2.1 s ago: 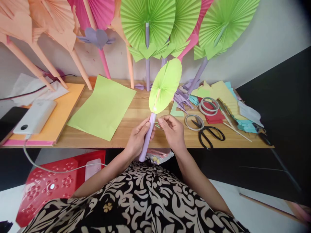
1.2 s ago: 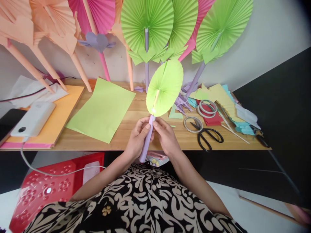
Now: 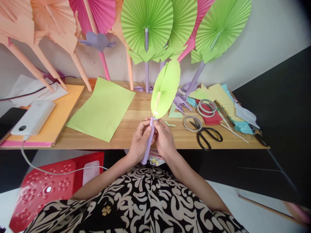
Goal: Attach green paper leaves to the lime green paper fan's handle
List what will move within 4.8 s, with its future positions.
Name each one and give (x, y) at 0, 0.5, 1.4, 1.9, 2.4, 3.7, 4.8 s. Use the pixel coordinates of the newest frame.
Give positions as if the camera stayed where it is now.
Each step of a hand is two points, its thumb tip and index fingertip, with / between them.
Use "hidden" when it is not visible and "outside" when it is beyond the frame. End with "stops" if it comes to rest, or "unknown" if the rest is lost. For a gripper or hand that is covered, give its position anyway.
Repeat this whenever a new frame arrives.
left hand: (154, 125)/(154, 123) (148, 122)/(148, 118) (152, 123)/(150, 120) stops
right hand: (153, 120)/(148, 121) (156, 124)/(155, 116) (156, 123)/(155, 128) (156, 122)/(155, 127) (157, 122)/(155, 127) (156, 120)/(156, 126) (157, 121)/(158, 125)

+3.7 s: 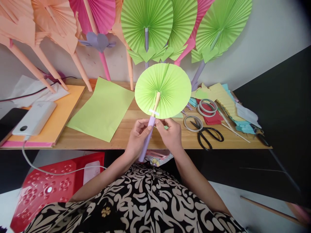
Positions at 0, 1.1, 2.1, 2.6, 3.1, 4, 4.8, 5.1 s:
lime green paper fan with purple handle: (155, 108) (156, 107) (145, 106) (144, 109) (145, 110) (144, 110) (144, 110) (140, 109)
folded green paper leaf: hidden hidden (165, 125) (165, 125) (164, 125) (167, 118) (160, 131) (161, 130)
left hand: (152, 126)/(150, 123) (152, 125)/(150, 122) (143, 115)/(143, 116) (142, 118)/(142, 119) (142, 118)/(143, 119) (142, 118)/(142, 119) (151, 125)/(144, 116) (151, 125)/(142, 116)
right hand: (157, 120)/(157, 126) (157, 120)/(158, 125) (156, 154)/(156, 159) (153, 162)/(147, 163) (177, 129)/(172, 127) (174, 124)/(175, 125) (171, 129)/(169, 132) (175, 132)/(173, 120)

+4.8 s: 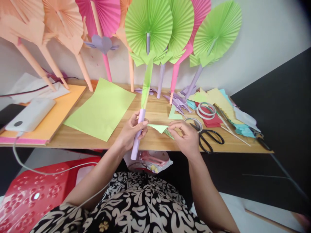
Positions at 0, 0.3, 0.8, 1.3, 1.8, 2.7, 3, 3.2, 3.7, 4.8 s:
lime green paper fan with purple handle: (143, 107) (140, 106) (147, 108) (144, 110) (146, 111) (145, 111) (144, 110) (148, 113) (156, 113) (157, 114)
folded green paper leaf: (159, 128) (160, 127) (168, 130) (172, 126) (169, 128) (160, 127) (160, 125) (165, 124) (175, 121) (172, 119)
left hand: (150, 121)/(144, 114) (150, 122)/(141, 114) (157, 127)/(148, 118) (147, 122)/(146, 120) (150, 123)/(147, 121) (154, 128)/(147, 118) (154, 126)/(147, 117) (154, 126)/(150, 120) (151, 125)/(157, 126) (154, 128)/(160, 125)
right hand: (170, 128)/(169, 131) (175, 129)/(173, 119) (158, 128)/(156, 129) (160, 128)/(160, 127) (158, 132)/(159, 132) (165, 126)/(166, 126) (158, 130)/(157, 129) (158, 127)/(158, 131) (160, 127)/(160, 127) (160, 125)/(158, 125)

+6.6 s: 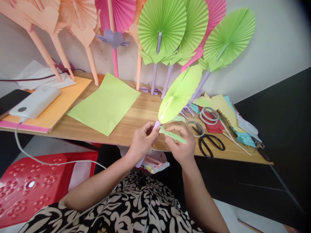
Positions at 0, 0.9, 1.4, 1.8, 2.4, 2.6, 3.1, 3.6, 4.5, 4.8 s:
lime green paper fan with purple handle: (163, 114) (165, 116) (161, 115) (163, 110) (163, 113) (160, 115) (153, 114) (149, 116) (146, 120) (146, 122)
folded green paper leaf: (173, 135) (172, 120) (170, 115) (168, 128) (169, 130) (170, 131) (161, 130) (156, 129) (168, 129) (181, 126)
left hand: (161, 127)/(161, 130) (164, 127)/(161, 135) (160, 124)/(158, 131) (160, 126)/(161, 120) (159, 131)/(158, 123) (157, 132)/(155, 124) (150, 130)/(149, 123) (144, 129)/(139, 122) (141, 129)/(140, 127) (143, 128)/(141, 125)
right hand: (165, 132)/(166, 131) (165, 126)/(166, 128) (166, 128)/(170, 117) (171, 126)/(177, 118) (170, 125)/(172, 124) (172, 123)/(169, 125) (166, 130)/(165, 129) (162, 130)/(163, 130) (176, 138)/(176, 140) (190, 139)/(190, 141)

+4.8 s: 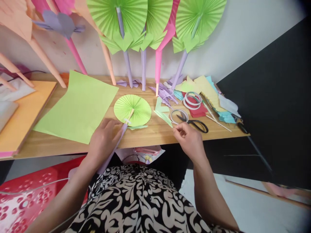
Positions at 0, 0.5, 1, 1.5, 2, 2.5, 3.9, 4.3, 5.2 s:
lime green paper fan with purple handle: (128, 120) (124, 118) (124, 118) (124, 118) (125, 121) (128, 120) (131, 100) (140, 95) (141, 96)
folded green paper leaf: (164, 118) (134, 123) (133, 122) (141, 118) (141, 108) (142, 108) (146, 102) (149, 109) (152, 110)
left hand: (124, 129)/(122, 125) (127, 120)/(125, 121) (125, 123)/(124, 122) (128, 126)/(129, 123) (122, 126)/(121, 134) (118, 134)/(116, 136) (127, 118)/(134, 109) (136, 118)/(136, 105) (139, 118)/(138, 108)
right hand: (174, 130)/(174, 132) (149, 131)/(147, 133) (143, 124)/(142, 118) (134, 120)/(136, 123) (138, 111)/(141, 115) (138, 112)/(141, 109) (141, 107)/(142, 111) (138, 114)/(144, 122) (141, 114)/(140, 115)

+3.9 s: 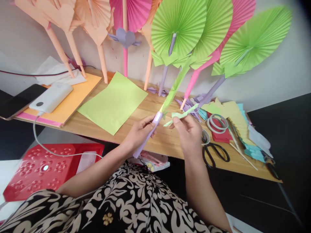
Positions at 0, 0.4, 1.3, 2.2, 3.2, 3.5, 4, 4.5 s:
lime green paper fan with purple handle: (163, 109) (174, 107) (174, 108) (175, 108) (174, 108) (169, 108) (166, 107) (159, 111)
folded green paper leaf: (179, 115) (180, 122) (181, 123) (182, 124) (182, 123) (195, 123) (173, 146) (175, 123)
left hand: (156, 123)/(163, 117) (166, 126)/(167, 114) (167, 127)/(167, 117) (168, 127)/(168, 117) (168, 127)/(168, 117) (163, 125)/(164, 118) (160, 123)/(159, 116) (154, 127)/(153, 122)
right hand: (173, 118)/(172, 122) (168, 123)/(171, 132) (170, 124)/(167, 124) (171, 125)/(168, 125) (170, 127)/(170, 123) (185, 124)/(181, 125) (164, 151)/(164, 149) (164, 127)/(162, 121)

